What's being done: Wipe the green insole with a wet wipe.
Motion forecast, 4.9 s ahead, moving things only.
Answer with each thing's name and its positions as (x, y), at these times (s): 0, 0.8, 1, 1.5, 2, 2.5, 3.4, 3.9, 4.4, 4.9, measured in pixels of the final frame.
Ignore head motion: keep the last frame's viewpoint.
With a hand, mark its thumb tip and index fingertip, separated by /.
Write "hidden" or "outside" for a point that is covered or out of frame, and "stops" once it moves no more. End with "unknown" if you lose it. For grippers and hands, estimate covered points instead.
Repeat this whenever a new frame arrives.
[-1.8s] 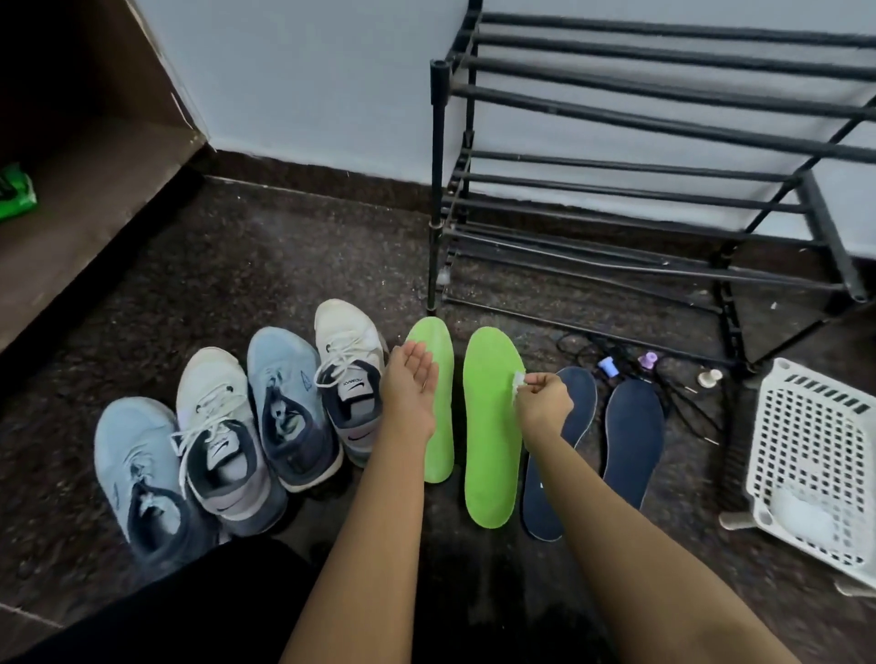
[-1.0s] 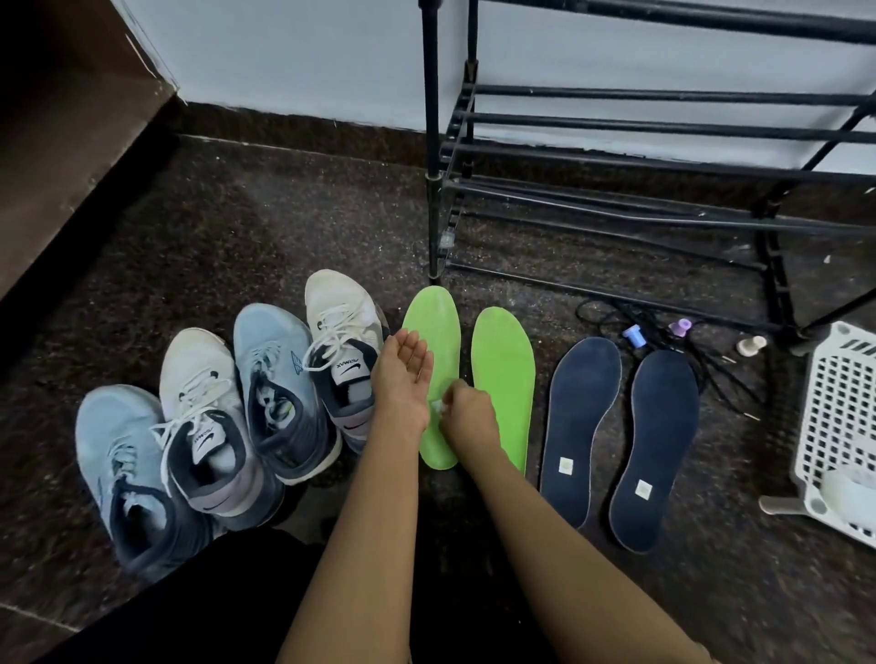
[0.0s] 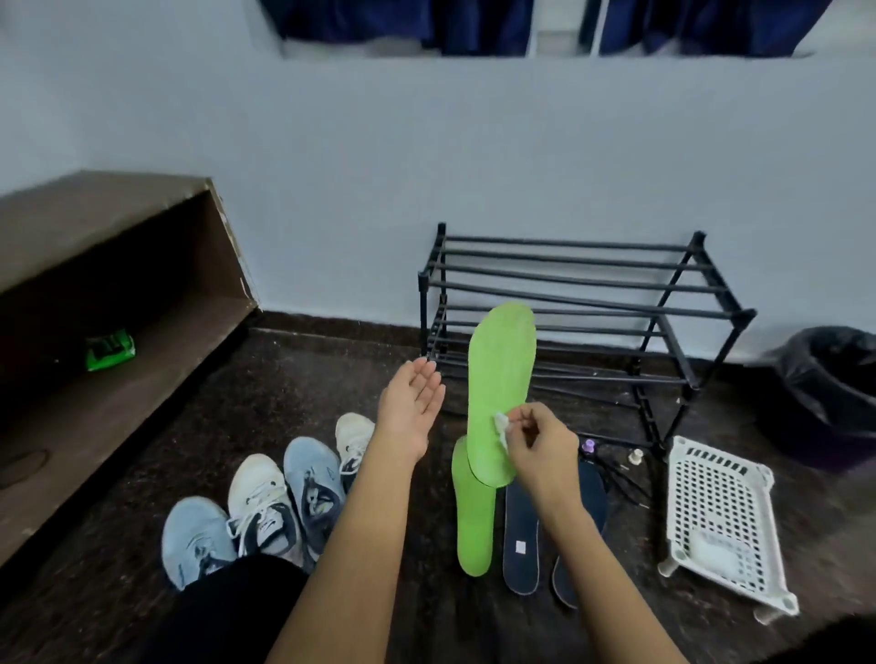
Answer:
green insole: (498, 393) (513, 419) (516, 410) (502, 385) (498, 376) (509, 361) (516, 330) (499, 327) (494, 315) (495, 321)
white wet wipe: (502, 429) (525, 464) (543, 452) (562, 439) (507, 456) (509, 464) (500, 437) (481, 415) (491, 433) (487, 430)
left hand: (415, 364)/(432, 364) (449, 366)/(554, 405) (457, 353)/(554, 388) (462, 333)/(544, 369) (472, 341)/(550, 371) (471, 337)/(551, 364) (474, 334)/(556, 360) (458, 319)/(554, 345) (456, 312)/(546, 335) (456, 317)/(547, 348)
right hand: (509, 420)/(507, 425) (543, 459)/(535, 464) (559, 447)/(550, 444) (571, 445)/(574, 409) (525, 475)/(514, 462) (534, 483)/(515, 479) (507, 449)/(495, 441) (492, 424)/(481, 422) (506, 438)/(489, 434) (495, 434)/(485, 428)

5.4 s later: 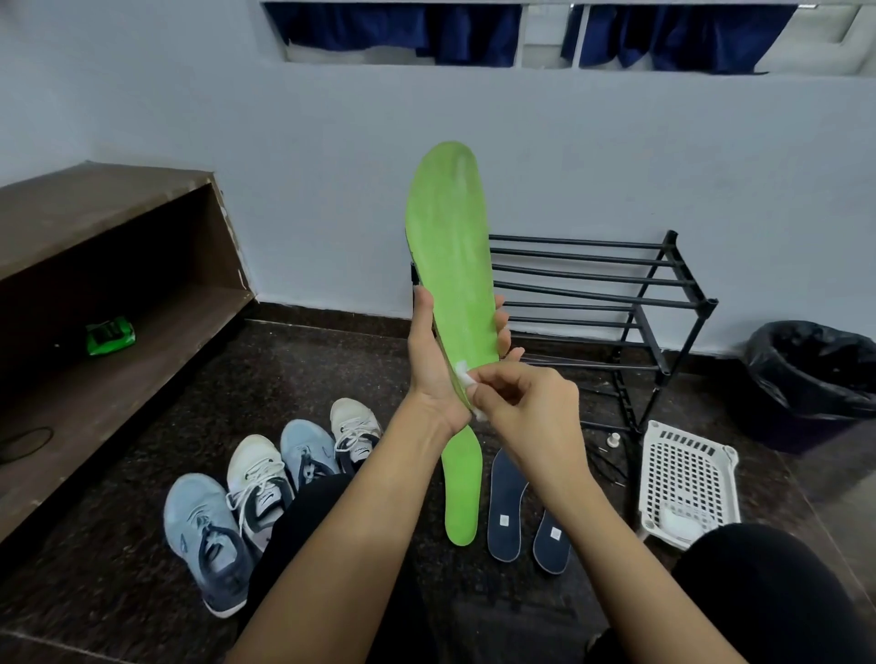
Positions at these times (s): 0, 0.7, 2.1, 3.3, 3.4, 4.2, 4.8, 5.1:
green insole: (457, 279) (473, 281) (467, 285) (448, 275) (454, 267) (451, 287) (473, 292) (479, 293)
white wet wipe: (465, 375) (467, 345) (462, 384) (452, 385) (453, 371) (453, 367) (461, 401) (471, 381)
left hand: (427, 282)/(511, 304) (447, 289)/(527, 319) (436, 284)/(515, 318) (439, 280)/(500, 308) (446, 284)/(506, 313) (448, 297)/(500, 322) (463, 300)/(518, 331) (482, 306)/(526, 340)
right hand: (472, 384)/(466, 375) (476, 362)/(465, 348) (470, 391)/(461, 384) (457, 388)/(449, 385) (460, 375)/(453, 371) (466, 380)/(455, 371) (486, 399)/(462, 397) (479, 390)/(468, 383)

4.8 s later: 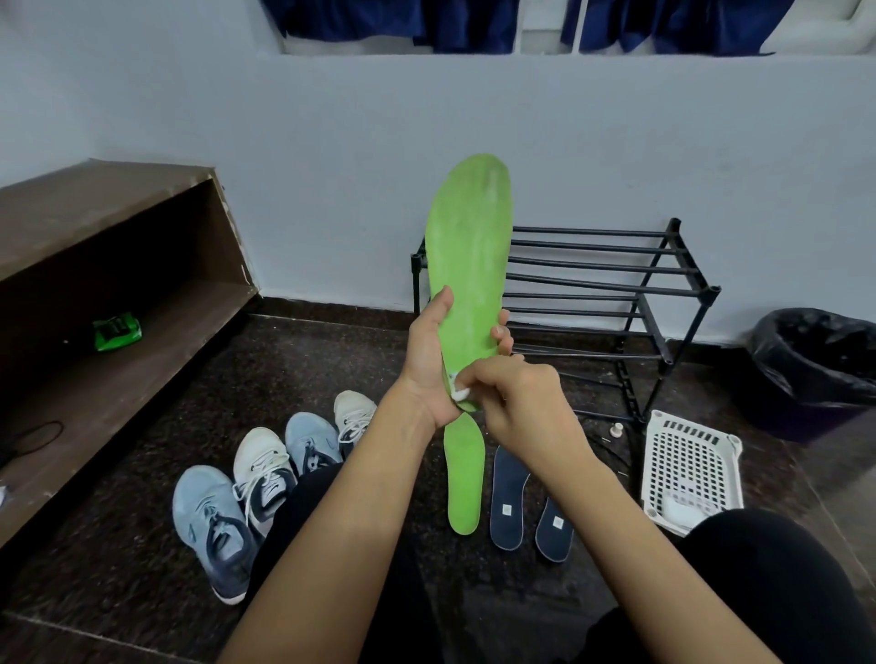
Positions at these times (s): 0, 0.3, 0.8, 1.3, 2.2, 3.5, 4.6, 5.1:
green insole: (468, 281) (474, 281) (474, 278) (455, 268) (450, 278) (447, 271) (445, 264) (439, 274)
white wet wipe: (457, 389) (467, 369) (466, 404) (477, 365) (470, 368) (474, 359) (461, 357) (467, 390)
left hand: (459, 288)/(513, 319) (477, 294)/(521, 328) (467, 291)/(514, 323) (471, 294)/(508, 319) (464, 299)/(504, 318) (468, 304)/(507, 316) (466, 298)/(507, 310) (457, 293)/(499, 308)
right hand: (482, 387)/(457, 385) (475, 378)/(463, 371) (489, 410)/(467, 406) (488, 378)/(478, 366) (481, 381)/(472, 368) (484, 366)/(475, 356) (464, 366)/(456, 352) (472, 391)/(461, 389)

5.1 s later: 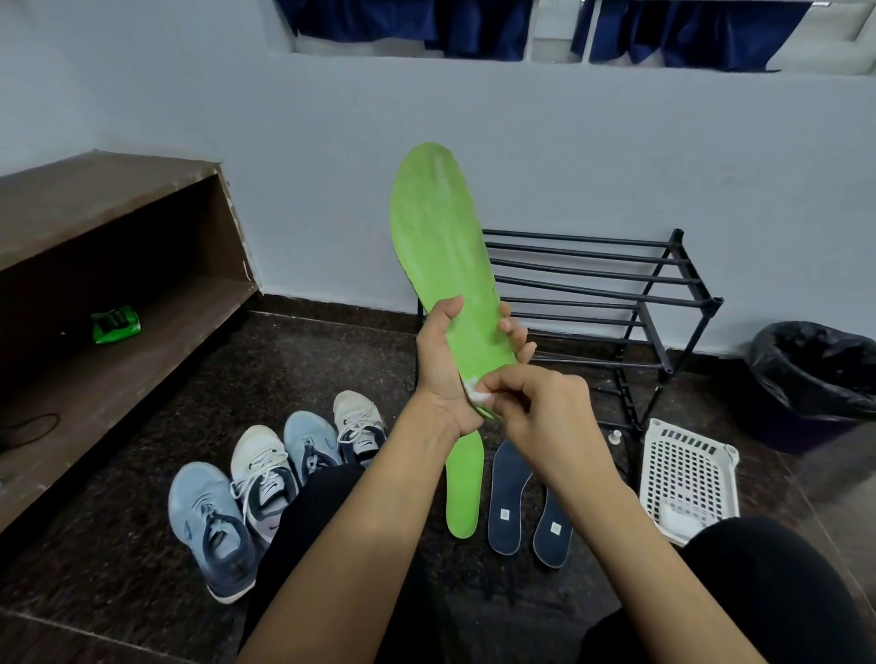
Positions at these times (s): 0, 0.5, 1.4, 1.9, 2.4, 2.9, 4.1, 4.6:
green insole: (453, 278) (454, 269) (432, 276) (452, 278) (451, 273) (442, 281) (453, 286) (450, 282)
white wet wipe: (478, 394) (494, 358) (477, 385) (491, 340) (476, 365) (490, 340) (503, 338) (471, 370)
left hand: (471, 297)/(512, 313) (481, 305)/(520, 320) (467, 286)/(499, 298) (489, 307)/(520, 325) (487, 309)/(512, 314) (481, 306)/(514, 320) (489, 315)/(525, 324) (462, 288)/(507, 304)
right hand: (483, 395)/(472, 393) (503, 368)/(497, 358) (478, 389)/(473, 391) (506, 353)/(495, 341) (484, 373)/(475, 364) (499, 350)/(493, 338) (514, 347)/(504, 335) (472, 374)/(469, 373)

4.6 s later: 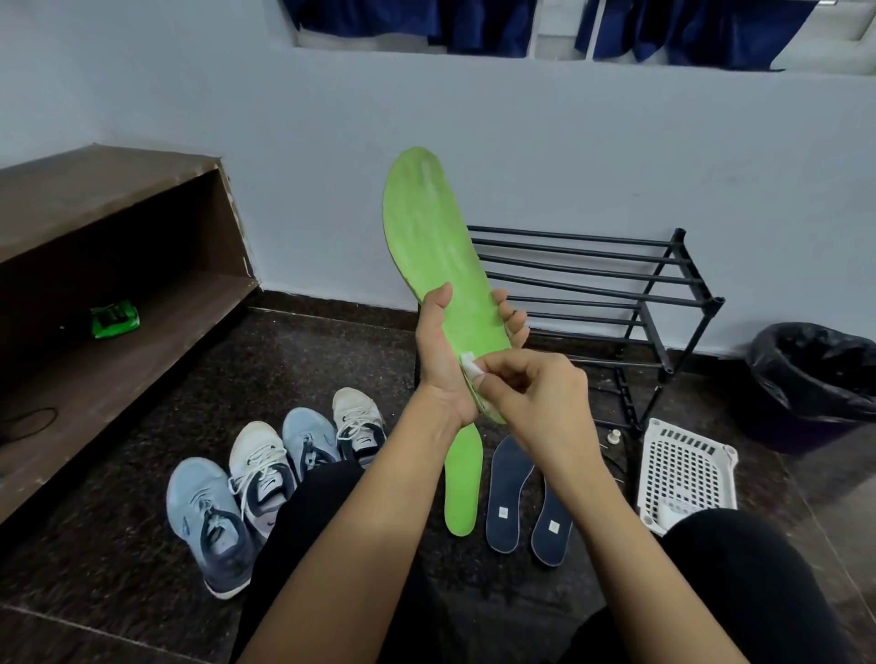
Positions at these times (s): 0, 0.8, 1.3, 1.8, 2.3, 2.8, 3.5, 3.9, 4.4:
green insole: (450, 278) (456, 292) (457, 287) (467, 300) (443, 283) (452, 280) (441, 283) (455, 283) (456, 290)
white wet wipe: (471, 367) (501, 336) (475, 380) (512, 344) (476, 379) (502, 363) (472, 370) (488, 367) (483, 355)
left hand: (462, 284)/(508, 301) (474, 309)/(524, 326) (461, 293)/(516, 314) (484, 319)/(534, 337) (446, 289)/(502, 309) (453, 291)/(513, 313) (448, 290)/(504, 306) (477, 283)/(521, 288) (479, 300)/(523, 313)
right hand: (472, 370)/(469, 370) (511, 346)/(505, 335) (479, 388)/(475, 383) (524, 354)/(514, 345) (481, 390)/(476, 382) (514, 377)/(507, 370) (479, 380)/(474, 370) (505, 379)/(490, 369) (496, 361)/(486, 350)

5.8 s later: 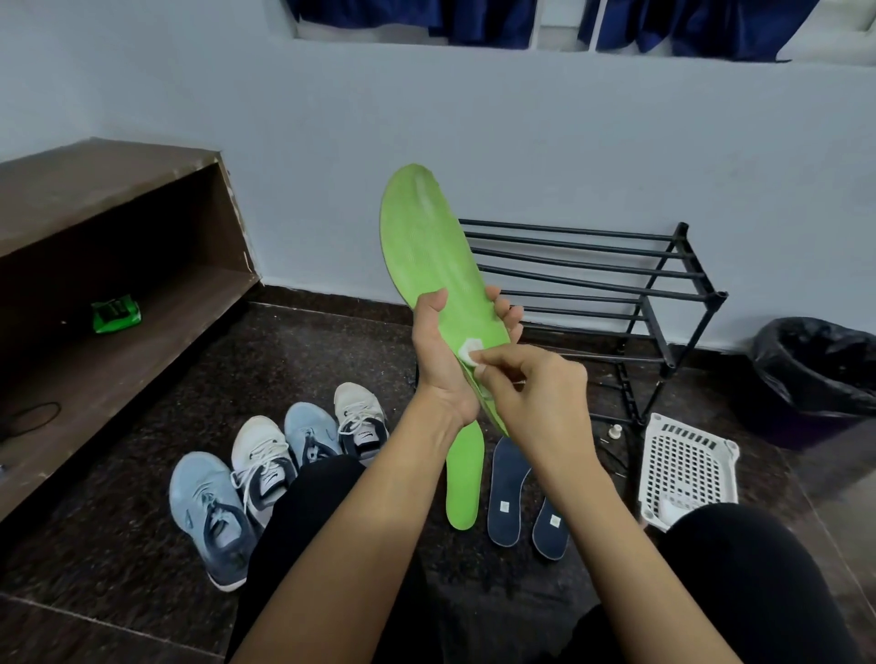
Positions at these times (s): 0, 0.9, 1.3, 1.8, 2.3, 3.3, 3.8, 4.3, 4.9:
green insole: (446, 285) (458, 293) (445, 292) (457, 291) (443, 285) (463, 306) (467, 301) (463, 299) (461, 295)
white wet wipe: (469, 352) (491, 330) (468, 372) (501, 344) (475, 364) (479, 369) (507, 339) (500, 342) (498, 342)
left hand: (460, 289)/(505, 298) (472, 300)/(518, 310) (448, 285)/(502, 294) (474, 298)/(523, 307) (446, 280)/(504, 290) (466, 295)/(516, 304) (483, 306)/(526, 320) (470, 302)/(520, 319) (461, 301)/(516, 322)
right hand: (484, 368)/(473, 353) (498, 338)/(492, 328) (473, 377)/(468, 371) (514, 355)/(505, 341) (481, 374)/(475, 365) (493, 380)/(481, 365) (520, 348)/(510, 337) (511, 351)/(500, 338) (507, 347)/(500, 338)

